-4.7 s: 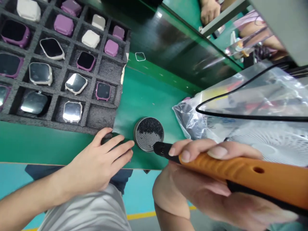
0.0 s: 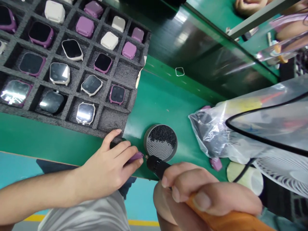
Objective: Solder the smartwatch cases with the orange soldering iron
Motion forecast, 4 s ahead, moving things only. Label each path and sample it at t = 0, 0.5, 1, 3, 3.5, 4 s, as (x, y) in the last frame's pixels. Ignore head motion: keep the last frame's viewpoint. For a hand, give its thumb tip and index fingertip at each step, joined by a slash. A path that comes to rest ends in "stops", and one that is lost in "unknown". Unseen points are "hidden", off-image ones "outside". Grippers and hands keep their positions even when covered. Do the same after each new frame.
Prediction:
orange electric tool (soldering iron): hidden (217, 218) outside hidden (215, 207) outside
left hand: (130, 164)/(141, 160) (132, 163)/(140, 160) (126, 167)/(144, 157) (137, 169)/(142, 160) (135, 167)/(140, 160) (130, 167)/(143, 161)

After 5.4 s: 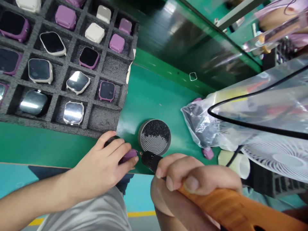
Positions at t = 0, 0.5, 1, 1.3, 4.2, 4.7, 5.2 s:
orange electric tool (soldering iron): (231, 209) (218, 213) outside (299, 201) hidden outside (217, 227)
white smartwatch case: (29, 4) (29, 4) (29, 4) (29, 4) outside (83, 79) (140, 159)
left hand: (129, 163)/(136, 158) (128, 160)/(135, 157) (122, 163)/(137, 158) (128, 166)/(137, 157) outside unknown
right hand: (241, 223)/(196, 190) (215, 216)/(172, 188) unknown

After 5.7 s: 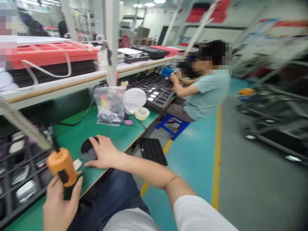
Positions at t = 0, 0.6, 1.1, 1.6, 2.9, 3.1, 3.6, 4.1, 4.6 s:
orange electric tool (soldering iron): (63, 168) (69, 170) (75, 165) stops
round perforated screw dish: (90, 148) (98, 142) (98, 142) (96, 143) (95, 144) (94, 145) (96, 146) (94, 144) (91, 145)
left hand: (80, 180)/(78, 174) (76, 177)/(75, 172) (78, 174)/(77, 165) (78, 175)/(77, 166) (78, 175)/(77, 170) stops
right hand: (89, 156)/(90, 139) (93, 145)/(91, 134) (94, 145)/(91, 134) (92, 147)/(90, 135) (90, 150)/(87, 135) (89, 151)/(86, 137) (92, 149)/(88, 137) (90, 148)/(87, 134) (87, 152)/(84, 137)

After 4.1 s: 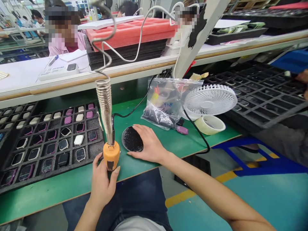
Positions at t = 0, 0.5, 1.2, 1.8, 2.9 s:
orange electric tool (soldering iron): (111, 156) (113, 156) (113, 156) (112, 156) (119, 156)
round perforated screw dish: (132, 139) (129, 140) (128, 147) (129, 146) (136, 147)
right hand: (131, 145)/(131, 129) (127, 147)/(128, 130) (126, 153)/(126, 134) (129, 155)/(125, 136) (129, 138)/(126, 127)

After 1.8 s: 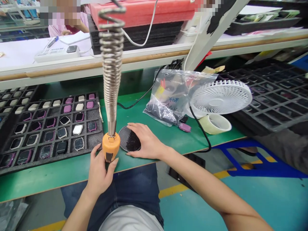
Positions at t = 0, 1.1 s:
orange electric tool (soldering iron): (111, 148) (118, 147)
round perforated screw dish: (129, 139) (136, 140)
right hand: (128, 147)/(126, 128) (129, 131)/(127, 120)

